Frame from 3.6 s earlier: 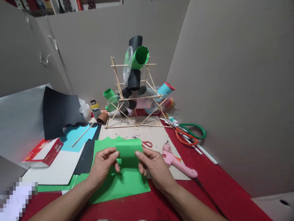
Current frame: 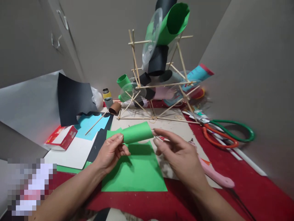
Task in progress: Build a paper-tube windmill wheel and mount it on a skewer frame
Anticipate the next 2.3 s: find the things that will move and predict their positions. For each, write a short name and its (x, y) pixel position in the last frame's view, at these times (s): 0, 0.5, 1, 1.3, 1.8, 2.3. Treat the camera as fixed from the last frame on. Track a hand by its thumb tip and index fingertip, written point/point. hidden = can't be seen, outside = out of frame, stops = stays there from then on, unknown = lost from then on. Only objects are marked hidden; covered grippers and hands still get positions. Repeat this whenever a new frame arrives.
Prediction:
green paper tube: (137, 133) (144, 136) (139, 138) (133, 153) (135, 178) (136, 174)
left hand: (125, 135)/(120, 143) (128, 140)/(130, 138) (129, 142)/(129, 143) (123, 139)/(124, 144) (133, 155)/(133, 161) (129, 147)/(136, 148)
right hand: (153, 138)/(153, 130) (154, 136)/(153, 142) (150, 139)/(151, 142) (164, 133)/(163, 131) (140, 155)/(138, 155) (145, 151)/(144, 156)

